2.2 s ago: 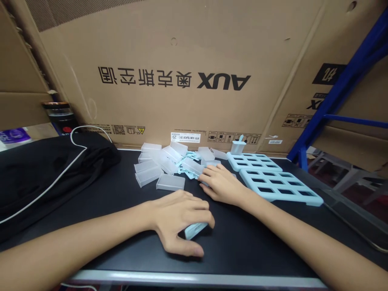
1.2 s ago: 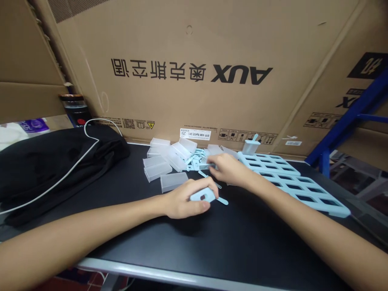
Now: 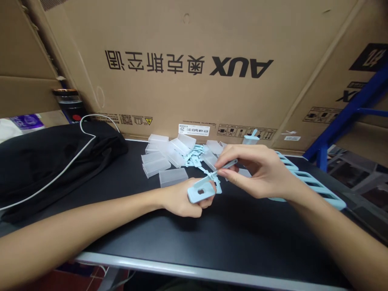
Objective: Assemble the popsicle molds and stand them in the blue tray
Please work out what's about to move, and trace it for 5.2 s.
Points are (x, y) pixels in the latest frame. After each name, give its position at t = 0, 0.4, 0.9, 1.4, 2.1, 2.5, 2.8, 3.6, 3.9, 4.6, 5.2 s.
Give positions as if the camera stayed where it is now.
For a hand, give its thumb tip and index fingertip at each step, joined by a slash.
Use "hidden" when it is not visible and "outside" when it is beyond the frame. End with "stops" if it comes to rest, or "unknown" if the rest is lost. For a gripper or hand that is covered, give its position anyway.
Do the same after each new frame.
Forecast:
clear plastic mold cup: hidden hidden (207, 201) (278, 144) (262, 145) stops
light blue slotted lid: (201, 191) (201, 190) (204, 192) (287, 135) (266, 138) stops
light blue popsicle stick: (222, 169) (224, 170) (206, 188) (294, 130) (270, 133) stops
clear plastic mold cup: (244, 173) (244, 173) (244, 173) (244, 173) (244, 173) (244, 173) (244, 173) (242, 174) (236, 192) (212, 188) (214, 189)
light blue slotted lid: hidden hidden hidden (216, 181) (216, 181) (216, 181) (216, 184) (211, 201) (214, 199) (210, 199) (215, 202)
left hand: (197, 211)/(206, 202) (199, 210)/(206, 200) (207, 218)/(210, 209) (216, 218)/(231, 204) (215, 219)/(225, 215) (215, 219)/(224, 215) (212, 213)/(219, 209) (206, 213)/(223, 191) (217, 216)/(219, 186) (218, 209)/(210, 184) (214, 207)/(213, 189)
right hand: (223, 175)/(218, 172) (224, 182)/(224, 183) (208, 210)/(197, 186) (273, 136)/(273, 139) (266, 148)/(269, 138) (260, 148)/(269, 140) (266, 142)/(280, 131) (240, 186)/(232, 169) (239, 203)/(227, 188) (212, 196)/(219, 183) (218, 198)/(210, 178)

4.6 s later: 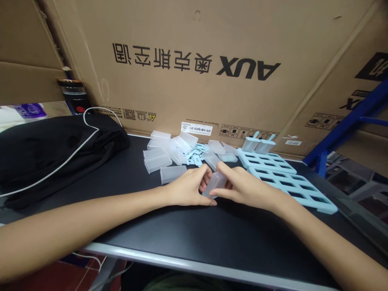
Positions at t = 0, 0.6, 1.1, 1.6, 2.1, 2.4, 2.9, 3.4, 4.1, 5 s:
clear plastic mold cup: (216, 184) (216, 185) (217, 187) (216, 185) (210, 197) (210, 180) (209, 169) (227, 191) (247, 157) (280, 151)
light blue slotted lid: (210, 196) (215, 200) (214, 198) (213, 197) (218, 194) (222, 192) (224, 170) (235, 181) (260, 148) (284, 145)
light blue popsicle stick: hidden hidden hidden hidden hidden hidden (255, 165) (243, 163) (273, 144) (290, 141)
left hand: (217, 207)/(211, 182) (214, 205)/(214, 187) (213, 202)/(214, 186) (215, 200)/(213, 186) (206, 207)/(228, 195) (215, 190)/(205, 174) (213, 177)/(195, 161) (219, 196)/(214, 175) (220, 195)/(215, 174) (216, 200)/(218, 192)
right hand: (212, 194)/(219, 182) (218, 196)/(211, 176) (220, 196)/(205, 175) (221, 198)/(204, 173) (219, 182)/(213, 178) (227, 185)/(222, 179) (240, 167)/(241, 162) (231, 178)/(231, 165) (256, 159)/(252, 146) (278, 154)/(286, 148)

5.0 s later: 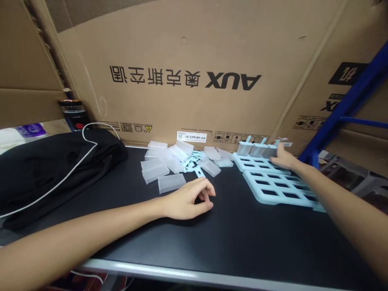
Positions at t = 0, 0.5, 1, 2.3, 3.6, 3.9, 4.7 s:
clear plastic mold cup: (224, 162) (224, 162) (224, 162) (219, 166) (207, 187) (207, 185) (213, 182)
light blue slotted lid: (199, 172) (199, 172) (198, 172) hidden (208, 203) (208, 203) (205, 195)
left hand: (211, 206)/(212, 198) (209, 208)/(211, 206) (205, 205)/(203, 202) (203, 201)/(199, 193) (206, 205)/(200, 200) (206, 203)/(198, 201) (205, 198)/(202, 191)

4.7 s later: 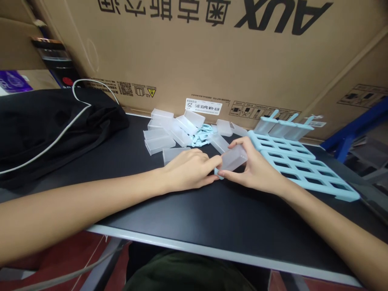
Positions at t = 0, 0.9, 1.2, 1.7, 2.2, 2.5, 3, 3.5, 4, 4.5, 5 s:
clear plastic mold cup: (233, 158) (252, 152) (253, 155) (235, 170) (227, 168) (223, 167) (216, 166) (215, 167) (276, 112) (274, 128) (273, 132)
light blue slotted lid: (218, 173) (227, 154) (225, 155) (213, 172) (218, 227) (219, 167) (218, 159) (217, 160) (294, 92) (283, 119) (280, 124)
light blue popsicle stick: hidden hidden hidden hidden hidden (210, 123) (230, 126) (218, 147) (306, 82) (292, 113) (285, 117)
left hand: (218, 176)/(216, 168) (226, 164)/(233, 145) (221, 160)/(228, 144) (228, 184)/(233, 165) (216, 230)/(213, 220) (236, 186)/(230, 168) (232, 179)/(231, 167) (230, 179)/(234, 169) (235, 191)/(238, 162) (233, 186)/(239, 174) (230, 190)/(237, 181)
right hand: (222, 174)/(231, 150) (243, 150)/(250, 152) (238, 154)/(250, 153) (228, 173)/(228, 168) (213, 139)/(207, 142) (216, 125)/(212, 128) (235, 131)/(237, 118) (224, 155)/(228, 154) (296, 105)/(283, 100) (289, 125)/(285, 120) (274, 115)/(278, 110)

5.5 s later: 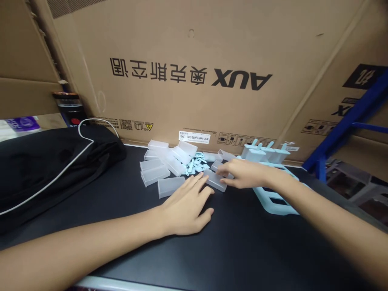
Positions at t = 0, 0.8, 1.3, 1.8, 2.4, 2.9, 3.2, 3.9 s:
clear plastic mold cup: (215, 180) (218, 207) (218, 208) (220, 212) (220, 223) (210, 213) (218, 223) (209, 219)
light blue slotted lid: hidden hidden hidden (183, 161) (183, 161) (195, 169) (204, 174) (233, 192)
clear plastic mold cup: (210, 157) (209, 157) (210, 139) (227, 154) (245, 198) stops
left hand: (211, 211)/(213, 196) (220, 225)/(220, 205) (215, 222)/(222, 203) (216, 222)/(225, 204) (218, 248)/(216, 217) (206, 228)/(224, 216) (206, 227)/(223, 224) (216, 224)/(213, 222)
right hand: (222, 181)/(218, 181) (213, 165)/(208, 153) (213, 144)/(210, 134) (233, 159)/(229, 149) (203, 177)/(207, 173) (209, 196)/(203, 188) (217, 202)/(216, 201) (234, 195)/(224, 192)

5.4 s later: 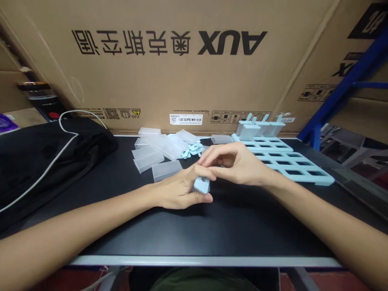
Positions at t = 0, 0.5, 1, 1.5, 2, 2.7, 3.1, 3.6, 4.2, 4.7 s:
clear plastic mold cup: hidden hidden hidden hidden hidden (209, 188) (212, 185) (211, 181) (273, 129) (269, 133)
light blue slotted lid: (202, 184) (209, 189) (211, 190) (209, 195) (210, 181) (213, 181) (215, 172) (214, 169) (285, 119) (276, 124)
light blue popsicle stick: hidden hidden hidden hidden (204, 154) (200, 153) (218, 135) (223, 158) (290, 112) (279, 118)
left hand: (210, 201)/(212, 181) (215, 209)/(217, 196) (218, 210)/(216, 198) (213, 210)/(212, 202) (210, 202)/(220, 185) (209, 194)/(207, 185) (211, 191)/(204, 169) (214, 190)/(207, 173) (211, 186)/(213, 172) (211, 185)/(215, 180)
right hand: (206, 172)/(205, 170) (213, 154)/(208, 149) (216, 150)/(213, 148) (205, 159)/(208, 159) (204, 162)/(201, 154) (211, 156)/(211, 154) (219, 147)/(219, 146) (216, 169)/(213, 163) (285, 124)/(283, 118) (280, 128)/(274, 124)

